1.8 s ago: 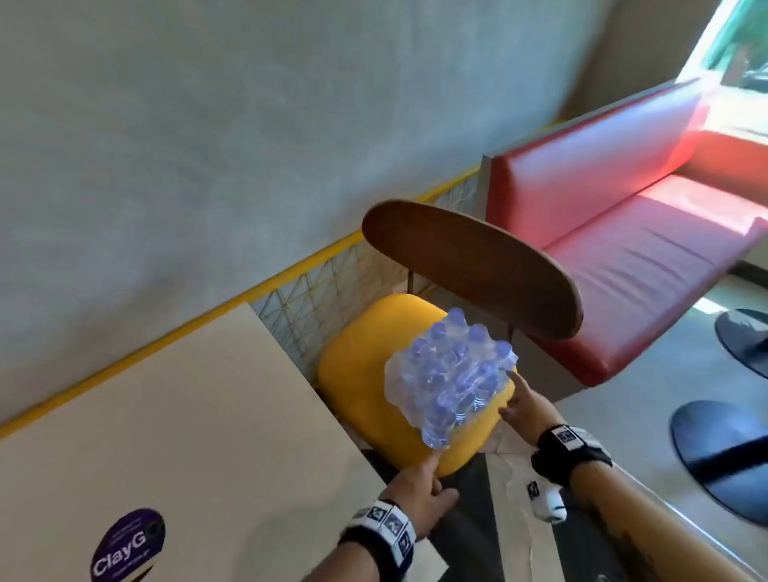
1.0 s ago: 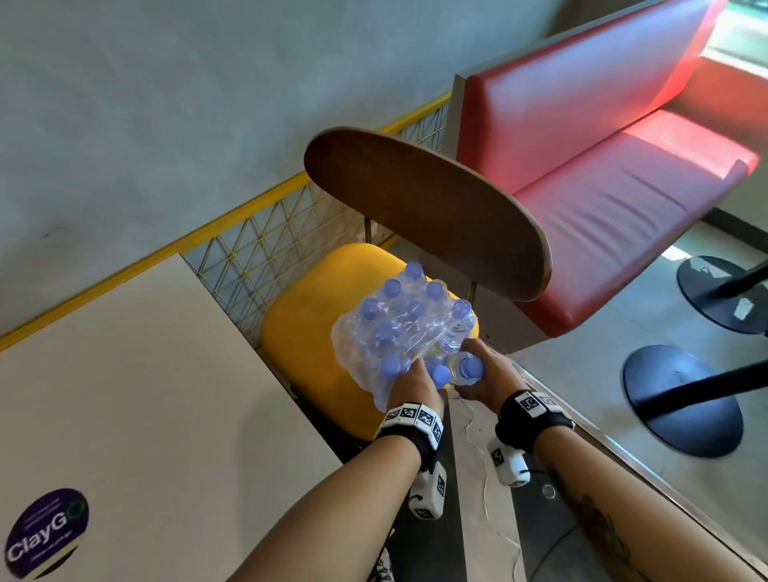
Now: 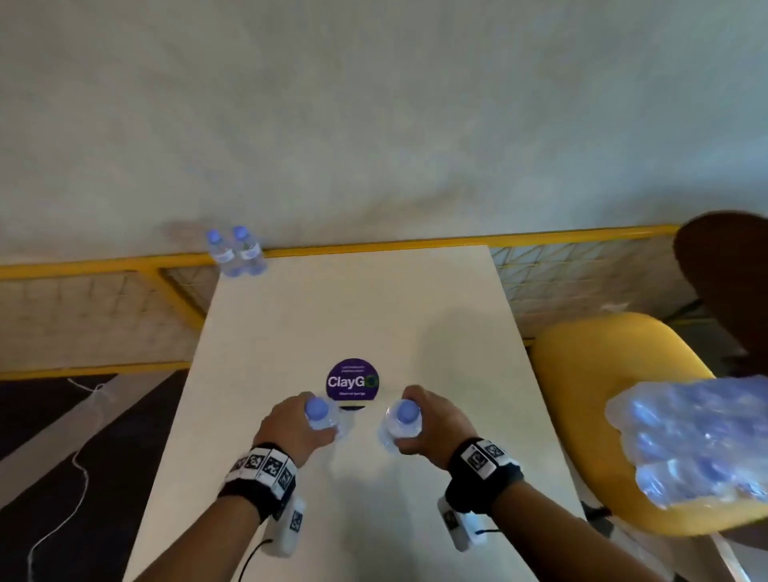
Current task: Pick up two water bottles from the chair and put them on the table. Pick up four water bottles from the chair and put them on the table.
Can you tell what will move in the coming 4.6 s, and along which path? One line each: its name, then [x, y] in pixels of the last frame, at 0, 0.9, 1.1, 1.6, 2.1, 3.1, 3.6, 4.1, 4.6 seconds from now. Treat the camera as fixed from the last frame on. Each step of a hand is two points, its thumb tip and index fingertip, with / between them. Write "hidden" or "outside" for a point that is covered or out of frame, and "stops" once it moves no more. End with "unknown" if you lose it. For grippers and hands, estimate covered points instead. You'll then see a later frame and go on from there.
small blue-capped water bottle: [324, 418] [243, 385] stops
small blue-capped water bottle: [401, 424] [278, 382] stops
small blue-capped water bottle: hidden hidden hidden hidden hidden [705, 463] [629, 511] [274, 447] [219, 426]
small blue-capped water bottle: hidden hidden hidden hidden hidden outside [721, 568] [367, 448] [261, 423]
left hand: [342, 432]/[325, 420] [247, 400]/[240, 386] [246, 399]/[242, 369] [346, 418]/[342, 408] [721, 559]/[700, 526] [757, 486]/[671, 474] [630, 536]/[611, 516] [294, 463]/[283, 444] [238, 438]/[230, 428]
right hand: [393, 442]/[409, 412] [265, 399]/[273, 368] [263, 401]/[274, 365] [425, 436]/[432, 425] outside [767, 501]/outside outside/[710, 555] [365, 474]/[368, 434] [262, 445]/[277, 412]

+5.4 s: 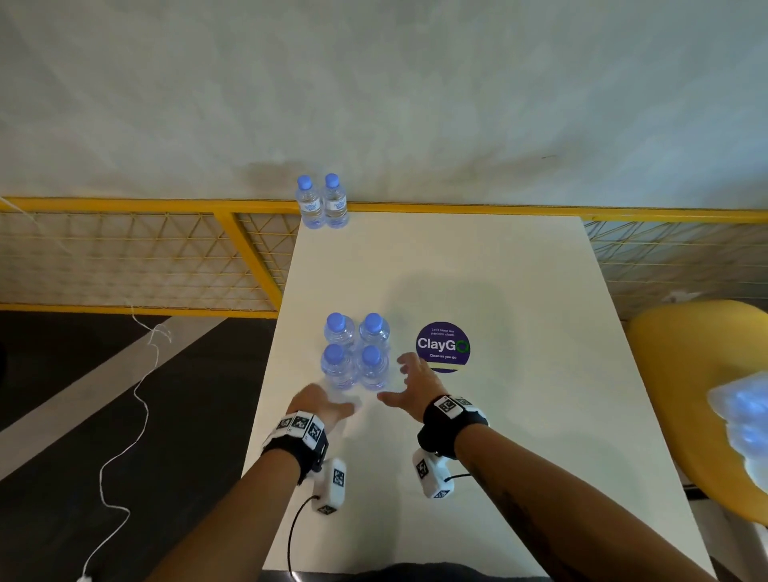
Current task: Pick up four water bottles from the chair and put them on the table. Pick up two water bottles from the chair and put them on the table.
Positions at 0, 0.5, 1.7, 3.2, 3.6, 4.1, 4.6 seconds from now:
small blue-capped water bottle: hidden hidden outside [411, 330] stops
small blue-capped water bottle: hidden hidden outside [412, 366] [409, 367] hidden hidden
left hand: [361, 404]/[335, 409] [627, 456]/[611, 449] outside [412, 341]/[411, 322] [415, 342]/[411, 323] [560, 342]/[547, 326] outside
right hand: [379, 398]/[399, 365] [641, 479]/[649, 474] outside [406, 385]/[418, 351] [406, 388]/[421, 354] [543, 432]/[549, 424] outside

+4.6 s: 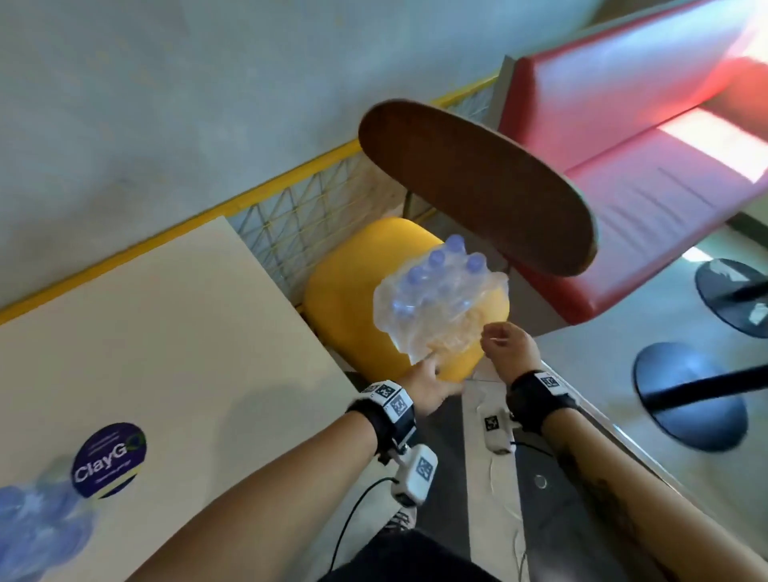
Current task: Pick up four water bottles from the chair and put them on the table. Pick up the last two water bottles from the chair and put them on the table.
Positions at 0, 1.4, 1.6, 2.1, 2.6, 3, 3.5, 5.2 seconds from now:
small blue-capped water bottle: hidden [422, 368] [306, 389] [62, 467] [70, 474] [66, 475] [62, 479] [62, 479]
small blue-capped water bottle: hidden [472, 367] [398, 411] [120, 503] [80, 524] [75, 524] hidden hidden
left hand: [465, 386]/[444, 351] [429, 390]/[426, 349] [317, 412]/[304, 376] [60, 486]/[34, 462] [56, 497]/[40, 473] [37, 493]/[43, 468] [88, 438]/[101, 429] [445, 284]/[434, 286]
right hand: [483, 344]/[482, 335] [470, 386]/[476, 364] [403, 438]/[395, 396] [128, 530]/[115, 492] [80, 553]/[78, 503] [68, 559]/[81, 500] [177, 484]/[181, 477] [460, 276]/[464, 271]

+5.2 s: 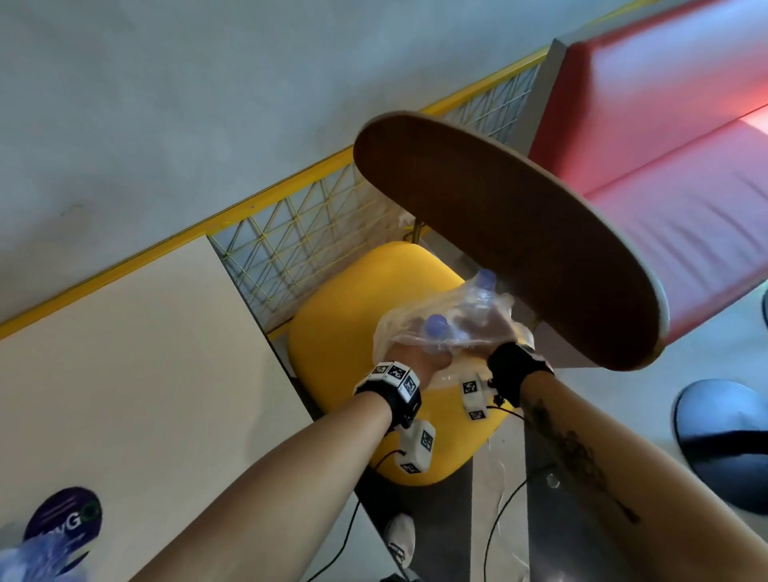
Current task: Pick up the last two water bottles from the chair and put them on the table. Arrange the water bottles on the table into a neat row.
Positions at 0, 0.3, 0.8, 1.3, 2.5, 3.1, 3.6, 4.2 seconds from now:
small blue-capped water bottle: [439, 336] [432, 355] [379, 467] outside [28, 554] [23, 562] stops
small blue-capped water bottle: [482, 302] [470, 336] [463, 466] [271, 571] outside stops
clear plastic bottle-pack wrap: [446, 330] [445, 332] [426, 357] stops
left hand: [450, 354]/[436, 354] [451, 363]/[438, 375] [398, 464]/[379, 461] outside [17, 573]/[19, 531] outside outside outside
right hand: [473, 325]/[479, 316] [457, 353]/[460, 359] [456, 482]/[458, 480] outside/[276, 561] outside/[51, 536] outside outside outside

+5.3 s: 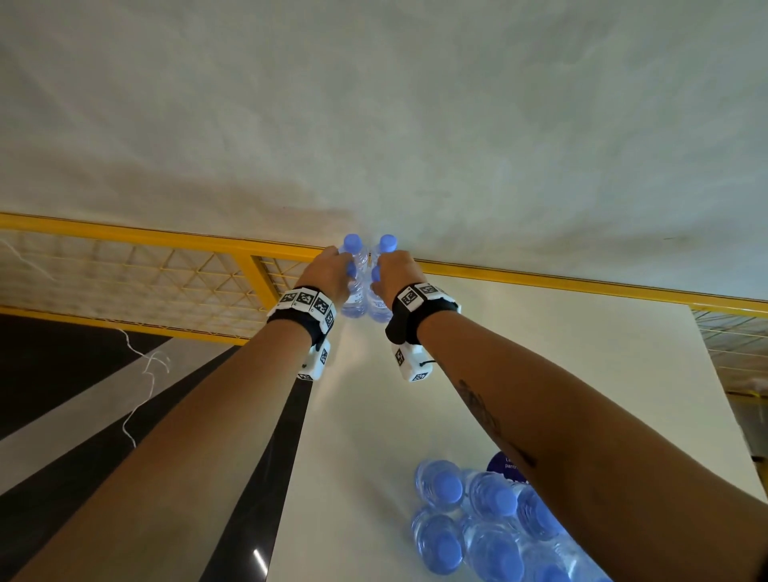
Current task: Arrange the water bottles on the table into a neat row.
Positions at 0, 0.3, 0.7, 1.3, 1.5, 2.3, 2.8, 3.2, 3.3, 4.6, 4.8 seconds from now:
small blue-capped water bottle: [440, 484] [440, 484] [440, 484] [445, 488] [442, 464] [415, 280] [415, 264] stops
small blue-capped water bottle: [354, 293] [352, 291] [341, 281] stops
small blue-capped water bottle: [438, 541] [438, 541] [438, 541] [430, 541] [436, 534] [422, 319] [414, 304] [414, 302] stops
small blue-capped water bottle: [493, 496] [493, 496] [493, 496] [493, 496] [493, 496] [493, 496] [493, 496] [493, 496] [493, 496] [496, 468] [497, 386]
small blue-capped water bottle: [494, 553] [494, 553] [494, 553] [494, 553] [494, 553] [494, 553] [494, 553] [494, 553] [494, 553] [488, 551] [489, 479]
left hand: [342, 279]/[348, 269] [342, 279]/[347, 267] [399, 388]/[397, 355] [442, 500]/[450, 474] [441, 468]/[441, 454] [411, 276]/[409, 275] [408, 264]/[408, 266] [409, 259]/[410, 257] [409, 261]/[416, 245] [500, 468]/[494, 452] [500, 387]/[495, 368]
right hand: [380, 280]/[382, 278] [376, 285]/[385, 279] [411, 403]/[421, 384] [459, 556]/[446, 547] [451, 532]/[449, 522] [431, 305]/[432, 303] [418, 286]/[420, 277] [417, 284]/[420, 269] [410, 288]/[420, 270] [507, 553]/[496, 529] [501, 469]/[500, 453]

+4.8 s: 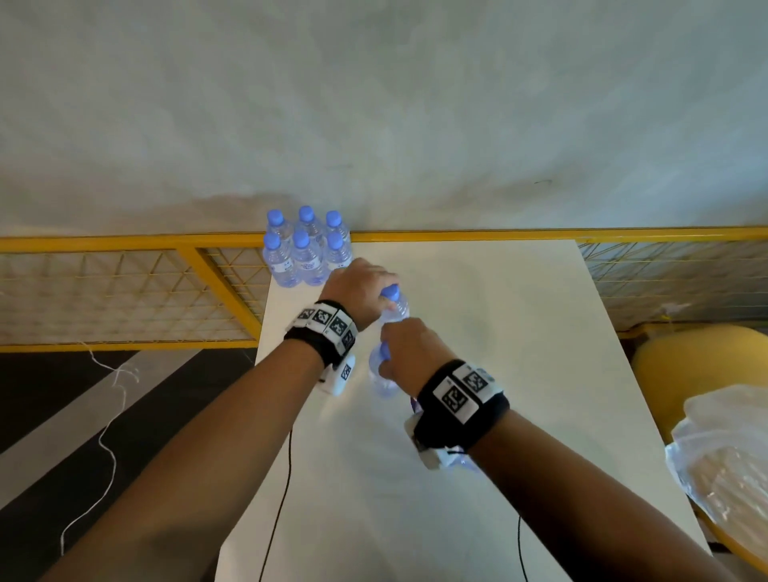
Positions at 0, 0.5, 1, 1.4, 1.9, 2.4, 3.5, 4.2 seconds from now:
small blue-capped water bottle: [394, 306] [368, 243] [366, 227] [368, 227] [367, 231] [367, 231] hidden hidden
small blue-capped water bottle: [384, 368] [374, 282] [367, 262] [368, 258] [371, 263] [371, 263] hidden hidden
small blue-capped water bottle: [438, 400] [438, 400] [438, 400] [438, 400] [438, 400] [446, 402] [398, 241] [394, 229]
small blue-capped water bottle: [444, 443] [444, 443] [444, 443] [444, 443] [444, 443] [436, 446] [407, 279] [391, 269]
left hand: [395, 306]/[393, 294] [365, 240]/[367, 233] [353, 232]/[356, 232] [357, 227]/[365, 205] [432, 371]/[440, 368] [440, 409]/[446, 397] [394, 237]/[397, 232] [387, 232]/[390, 238]
right hand: [388, 356]/[390, 348] [377, 269]/[381, 267] [369, 242]/[372, 242] [370, 261]/[380, 253] [437, 392]/[441, 388] [459, 444]/[441, 432] [409, 265]/[408, 259] [398, 245]/[396, 245]

